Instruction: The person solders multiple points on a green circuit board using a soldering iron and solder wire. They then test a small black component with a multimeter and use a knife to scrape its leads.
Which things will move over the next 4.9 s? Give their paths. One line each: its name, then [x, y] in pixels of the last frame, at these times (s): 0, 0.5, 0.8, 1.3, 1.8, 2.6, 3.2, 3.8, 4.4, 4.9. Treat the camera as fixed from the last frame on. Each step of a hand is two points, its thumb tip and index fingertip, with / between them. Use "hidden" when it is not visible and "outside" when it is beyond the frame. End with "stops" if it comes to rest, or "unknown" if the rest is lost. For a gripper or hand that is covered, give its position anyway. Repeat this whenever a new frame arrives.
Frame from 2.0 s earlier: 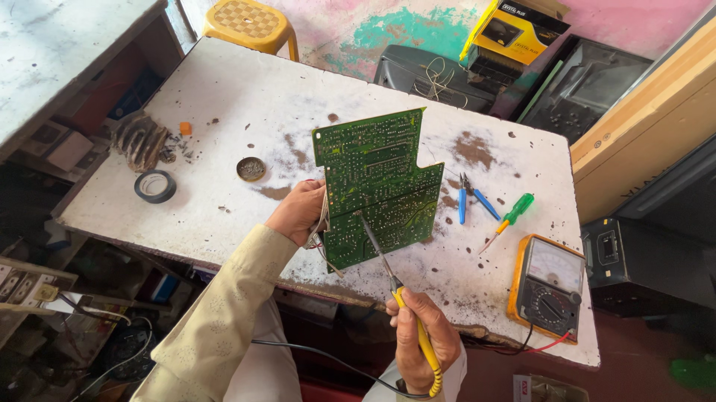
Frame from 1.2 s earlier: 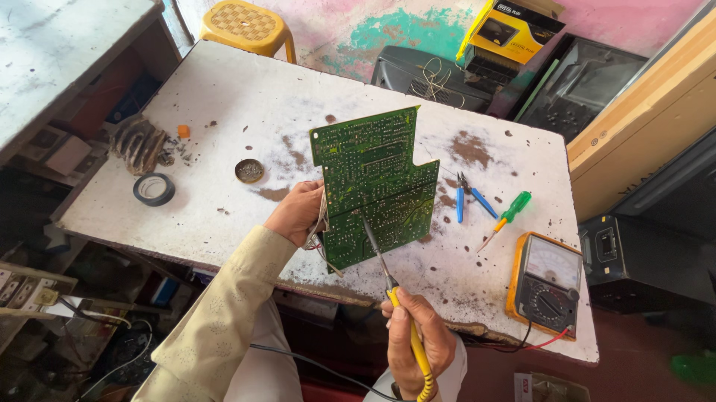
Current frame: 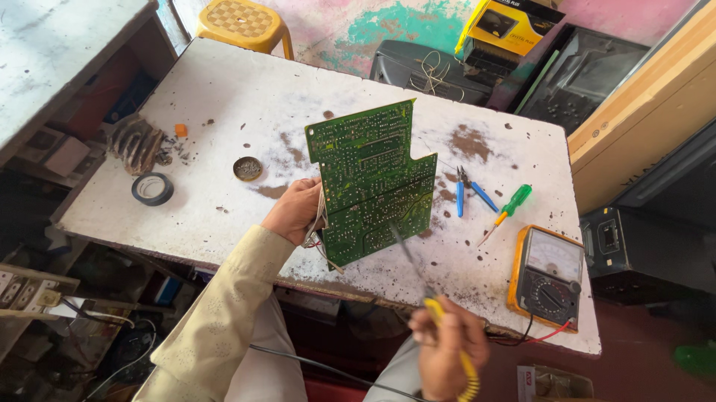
green circuit board: [371, 182] [369, 179] [362, 176] [360, 175] [360, 175] [360, 177] [359, 178] [358, 180] [350, 173] [349, 170]
yellow soldering iron: [434, 308] [472, 340] [411, 294] [395, 290] [386, 294] [385, 295] [386, 295] [387, 298] [447, 344] [486, 361]
left hand: [334, 176]/[344, 188] [330, 180]/[344, 193] [324, 182]/[336, 192] [322, 186]/[336, 194] [323, 188]/[338, 193] [327, 194]/[338, 192] [323, 195]/[335, 191] [322, 198]/[333, 194] [312, 196]/[316, 202] [310, 196]/[314, 200]
right hand: [449, 320]/[443, 305] [494, 354]/[479, 335] [431, 301]/[413, 289] [415, 293]/[395, 288] [403, 297]/[384, 300] [401, 300]/[383, 305] [403, 301]/[384, 303] [407, 304]/[385, 298] [468, 350]/[452, 331] [503, 370]/[491, 353]

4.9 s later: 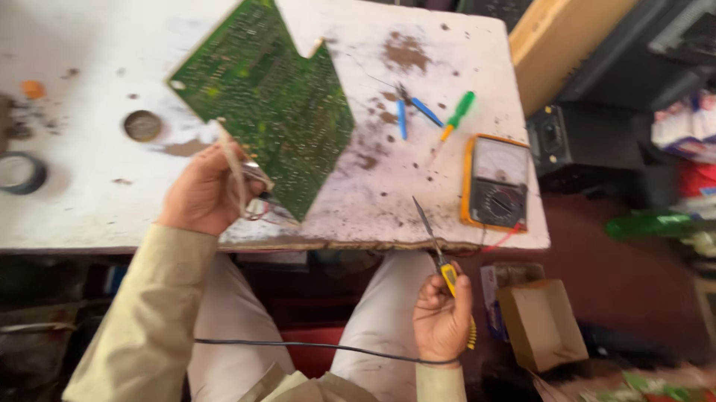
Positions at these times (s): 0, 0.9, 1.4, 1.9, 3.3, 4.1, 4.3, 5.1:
green circuit board: [272, 107] [284, 113] [289, 119] [291, 119] [293, 120] [278, 109] [279, 109] [283, 121]
yellow soldering iron: [449, 275] [353, 240] [354, 241] [359, 242] [360, 243] [441, 280] [444, 279] [362, 240]
left hand: [233, 145]/[239, 149] [244, 159]/[259, 134] [262, 162]/[261, 154] [262, 157]/[264, 151] [262, 155]/[268, 145] [253, 158]/[255, 151] [252, 159]/[255, 152] [256, 168]/[260, 152]
right hand: [465, 280]/[453, 267] [362, 251]/[360, 227] [368, 248]/[361, 227] [372, 251]/[365, 230] [378, 246]/[367, 230] [458, 285]/[445, 273] [461, 286]/[449, 274] [374, 249]/[370, 228]

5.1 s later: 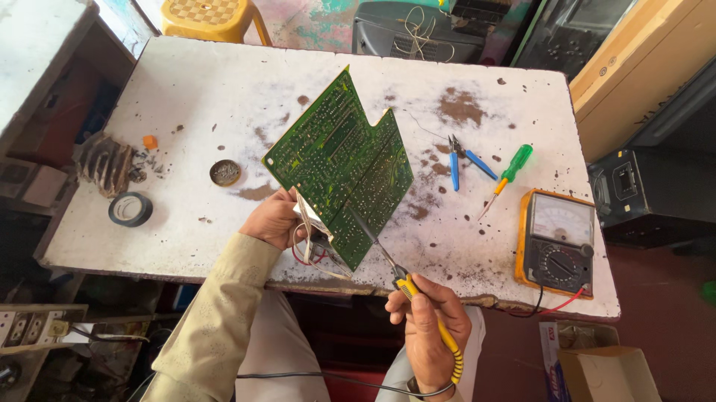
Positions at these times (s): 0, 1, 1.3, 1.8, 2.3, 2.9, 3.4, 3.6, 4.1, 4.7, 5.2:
left hand: [314, 209]/[318, 196] [319, 201]/[325, 189] [321, 199]/[328, 185] [322, 205]/[328, 187] [321, 203]/[328, 190] [322, 206]/[327, 201] [321, 205]/[327, 196] [323, 206]/[330, 199] [324, 211]/[330, 202] [320, 209]/[327, 185] [299, 193]/[307, 180]

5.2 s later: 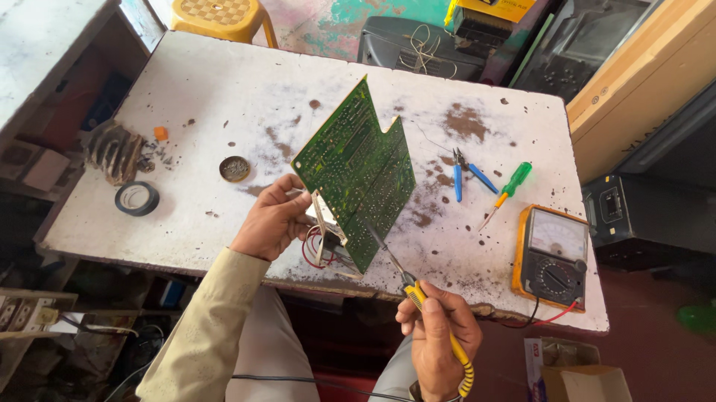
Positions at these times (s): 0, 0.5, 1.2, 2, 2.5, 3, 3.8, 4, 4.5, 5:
yellow soldering iron: [417, 295] [459, 306] [357, 315] [279, 184] [296, 261] [297, 286] [293, 289] [290, 291] [286, 288] [282, 291]
small black component with leads: hidden [268, 197] [212, 266] [223, 255] [233, 234] stops
left hand: [306, 194]/[314, 181] [257, 196]/[268, 201] [201, 268]/[212, 265] [219, 256]/[231, 249] [228, 234]/[238, 232] stops
right hand: [431, 304]/[425, 285] [482, 313]/[465, 299] [373, 321]/[366, 303] [270, 178]/[276, 176] [300, 264]/[299, 248] [302, 292]/[300, 276] [296, 295]/[293, 280] [295, 297]/[291, 281] [290, 294]/[287, 278] [287, 298]/[282, 281]

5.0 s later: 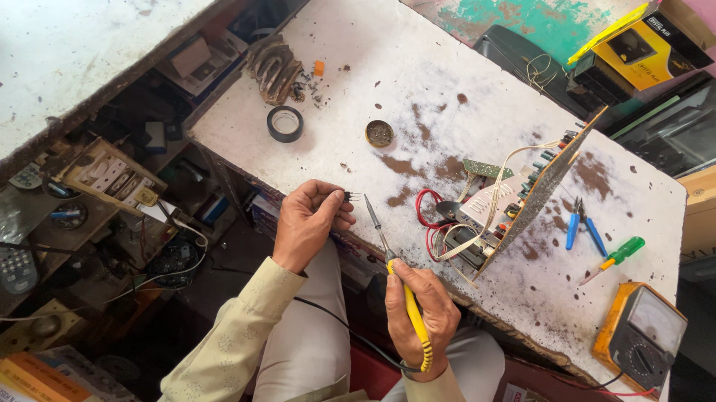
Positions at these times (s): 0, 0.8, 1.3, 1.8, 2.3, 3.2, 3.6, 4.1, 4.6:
green circuit board: [535, 195] [535, 195] [535, 195] [535, 195] [535, 195] [510, 189] stops
yellow soldering iron: [394, 268] [407, 290] [537, 391] outside [551, 375] [494, 302] [493, 305] stops
small black component with leads: [347, 197] [343, 200] [444, 330] [550, 259] [570, 268] stops
left hand: [339, 193]/[345, 194] [332, 196]/[339, 197] [434, 319]/[440, 317] [551, 249]/[553, 249] [500, 235]/[493, 205] [461, 190]/[471, 170] [461, 192]/[471, 171] stops
right hand: [394, 276]/[399, 260] [410, 303]/[417, 285] outside/[545, 386] outside [574, 395]/[560, 366] [486, 312]/[504, 297] [484, 313]/[502, 298] [485, 317]/[505, 303] [488, 319]/[502, 304]

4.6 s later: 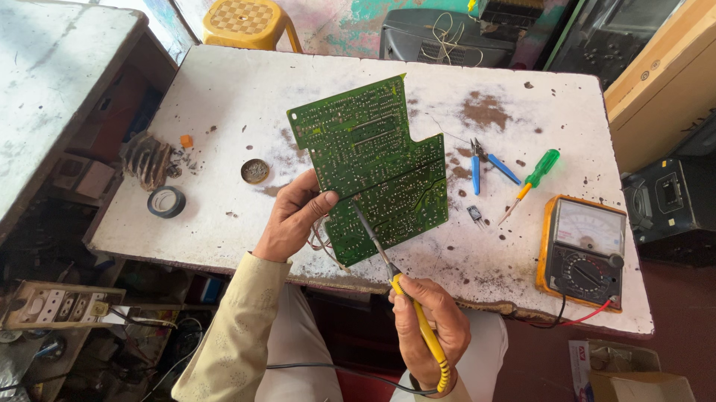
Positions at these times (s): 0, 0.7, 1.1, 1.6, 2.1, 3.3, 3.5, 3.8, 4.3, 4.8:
yellow soldering iron: [401, 286] [406, 287] [406, 285] [405, 285] [404, 285] [451, 311] [410, 290] [408, 285] [404, 287] [399, 291]
right hand: [401, 299]/[406, 279] [411, 298]/[415, 279] [409, 297]/[414, 278] [409, 297]/[413, 279] [410, 297]/[412, 278] [456, 324]/[460, 310] [407, 302]/[416, 285] [404, 297]/[413, 279] [399, 297]/[408, 281] [392, 301]/[401, 281]

